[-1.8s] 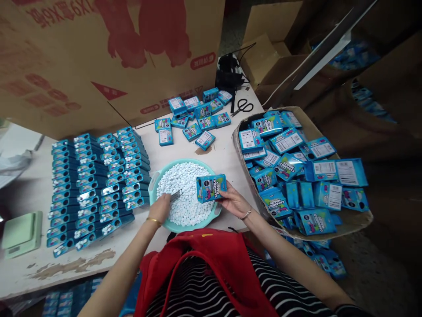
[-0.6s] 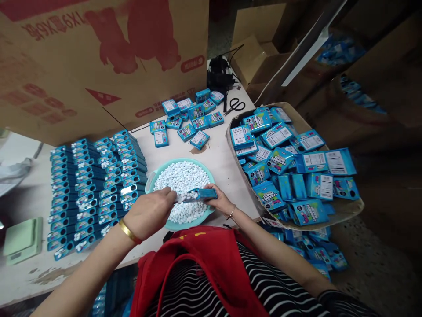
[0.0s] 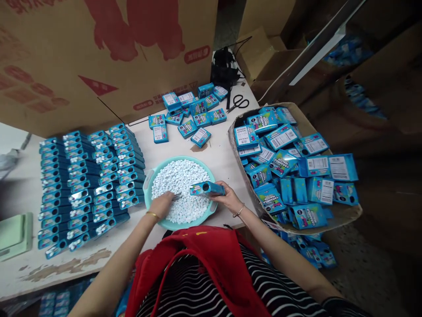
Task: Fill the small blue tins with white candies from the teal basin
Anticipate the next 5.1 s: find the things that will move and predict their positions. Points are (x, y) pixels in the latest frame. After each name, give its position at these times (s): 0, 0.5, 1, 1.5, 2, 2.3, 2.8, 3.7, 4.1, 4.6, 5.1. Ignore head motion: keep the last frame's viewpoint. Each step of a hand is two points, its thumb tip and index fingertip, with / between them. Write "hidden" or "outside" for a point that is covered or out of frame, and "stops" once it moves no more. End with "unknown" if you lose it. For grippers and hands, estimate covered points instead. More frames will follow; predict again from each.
narrow metal scoop: (177, 195) (186, 193) (182, 199) (176, 188) (186, 188) (187, 193) (183, 196) (185, 208) (119, 223) (143, 230) (146, 219)
small blue tin: (207, 188) (214, 184) (204, 191) (202, 192) (216, 184) (218, 185) (203, 192) (186, 209) (120, 228) (129, 206) (129, 206)
left hand: (172, 201)/(175, 200) (180, 201)/(180, 197) (173, 205)/(176, 200) (164, 197)/(167, 195) (185, 195)/(189, 191) (178, 199)/(181, 194) (177, 203)/(177, 200) (177, 220)/(176, 206) (116, 236)/(116, 229) (135, 236)/(137, 231) (136, 228)/(146, 216)
right hand: (211, 200)/(215, 187) (215, 196)/(221, 187) (212, 198)/(210, 188) (208, 198)/(208, 189) (216, 192)/(223, 185) (217, 192)/(224, 185) (209, 197)/(210, 190) (186, 214)/(189, 202) (174, 221)/(176, 209) (175, 222)/(179, 213) (171, 211)/(176, 204)

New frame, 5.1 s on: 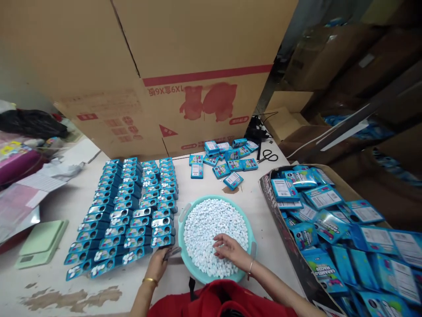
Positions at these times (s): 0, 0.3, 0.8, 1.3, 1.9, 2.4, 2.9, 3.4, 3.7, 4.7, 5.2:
narrow metal scoop: (173, 252) (171, 249) (165, 254) (157, 261) (224, 232) (213, 240) (222, 231) (229, 232) (235, 230) (220, 224) (225, 227)
small blue tin: (196, 159) (196, 159) (194, 162) (205, 187) (252, 224) (230, 237) (258, 228) (239, 231) (237, 231) (258, 222) (243, 226)
small blue tin: (196, 171) (196, 171) (197, 176) (207, 180) (223, 189) stops
left hand: (162, 261)/(173, 248) (164, 252)/(173, 243) unknown
right hand: (215, 248)/(214, 242) (205, 192)/(204, 190) (189, 170)/(193, 156) (204, 194)/(202, 176) (264, 227)/(258, 219) (238, 227)/(230, 228) (264, 235)/(264, 225) (248, 238)/(243, 226) (247, 239)/(242, 227) (262, 228)/(264, 220) (254, 234)/(249, 221)

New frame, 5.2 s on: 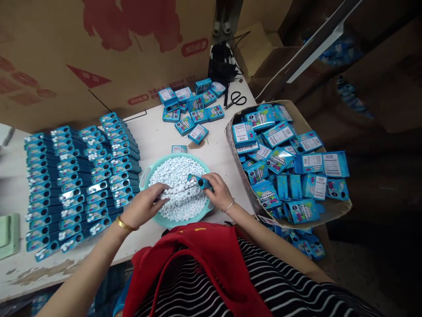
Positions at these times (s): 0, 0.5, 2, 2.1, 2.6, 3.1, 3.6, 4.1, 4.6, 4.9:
narrow metal scoop: (177, 189) (187, 190) (184, 191) (186, 192) (174, 194) (182, 194) (185, 191) (179, 192) (182, 196) (121, 217)
small blue tin: (200, 182) (193, 186) (190, 187) (191, 188) (204, 182) (211, 176) (211, 178) (188, 187) (182, 200) (143, 212)
left hand: (169, 199)/(170, 191) (172, 196)/(177, 197) (173, 199)/(175, 198) (175, 199)/(179, 200) (170, 199)/(171, 197) (184, 198)/(186, 194) (178, 199)/(178, 193) (174, 201)/(175, 195) (175, 214)/(174, 195) (125, 230)/(122, 219)
right hand: (207, 188)/(201, 178) (201, 191)/(195, 183) (202, 194)/(194, 184) (202, 194)/(195, 184) (209, 187)/(205, 177) (208, 184)/(211, 175) (212, 187)/(212, 178) (199, 195)/(192, 187) (183, 208)/(180, 199) (179, 160)/(182, 152)

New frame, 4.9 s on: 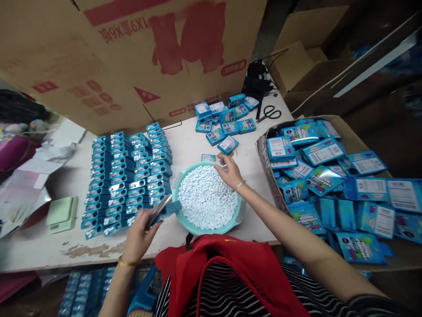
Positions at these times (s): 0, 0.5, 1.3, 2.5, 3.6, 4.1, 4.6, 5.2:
narrow metal scoop: (159, 210) (153, 206) (218, 144) (186, 188) (209, 200) (210, 190) (209, 189) (208, 199)
small blue tin: (167, 210) (160, 211) (153, 206) stops
small blue tin: (208, 158) (204, 158) (242, 160) (243, 207) (224, 200) (223, 199) (233, 203) (224, 200)
left hand: (161, 222)/(159, 212) (155, 212)/(147, 206) (212, 145)/(214, 145) (183, 195)/(183, 195) (204, 203)/(203, 200) (200, 198)/(200, 196) (209, 195)/(212, 190) (201, 202)/(203, 198)
right hand: (213, 165)/(215, 158) (202, 163)/(214, 155) (243, 157)/(246, 160) (237, 219)/(236, 195) (222, 208)/(224, 188) (221, 207)/(225, 187) (226, 213)/(235, 191) (220, 207)/(225, 187)

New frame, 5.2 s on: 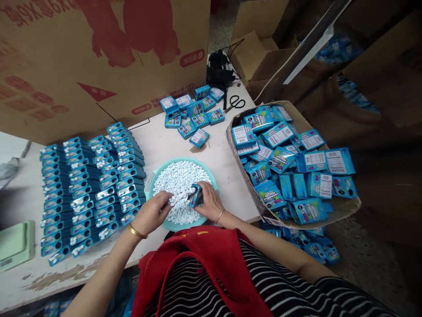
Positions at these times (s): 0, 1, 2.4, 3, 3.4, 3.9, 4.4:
narrow metal scoop: (179, 199) (184, 191) (167, 178) (185, 191) (177, 202) (186, 196) (183, 195)
small blue tin: (196, 196) (196, 201) (195, 195) (201, 198) (196, 196) (191, 197) (184, 208)
left hand: (172, 204)/(175, 199) (185, 196)/(187, 193) (160, 187)/(163, 185) (179, 199)/(181, 192) (173, 206)/(175, 200) (173, 205)/(178, 205) (184, 212)/(178, 211)
right hand: (195, 204)/(196, 184) (191, 210)/(195, 188) (194, 204)/(196, 182) (195, 208)/(203, 185) (194, 204)/(198, 183) (192, 206)/(192, 185) (181, 217)/(182, 193)

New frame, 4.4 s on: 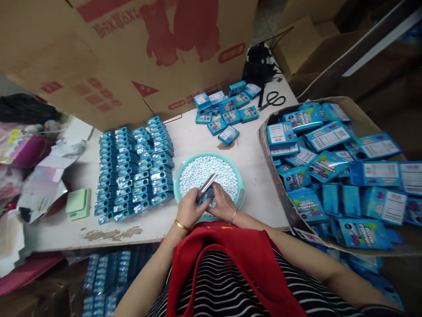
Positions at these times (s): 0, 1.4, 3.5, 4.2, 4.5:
narrow metal scoop: (207, 184) (179, 145) (186, 148) (201, 192) (206, 185)
small blue tin: (207, 196) hidden hidden (140, 202) (140, 202)
small blue tin: (202, 100) (191, 99) (216, 123) (214, 186) (229, 178)
left hand: (206, 199)/(201, 197) (180, 143)/(179, 143) (193, 151)/(194, 159) (201, 195)/(203, 193) (208, 186)/(208, 183)
right hand: (203, 204)/(206, 182) (190, 114)/(190, 102) (211, 140)/(216, 128) (213, 179)/(211, 181) (232, 175)/(230, 172)

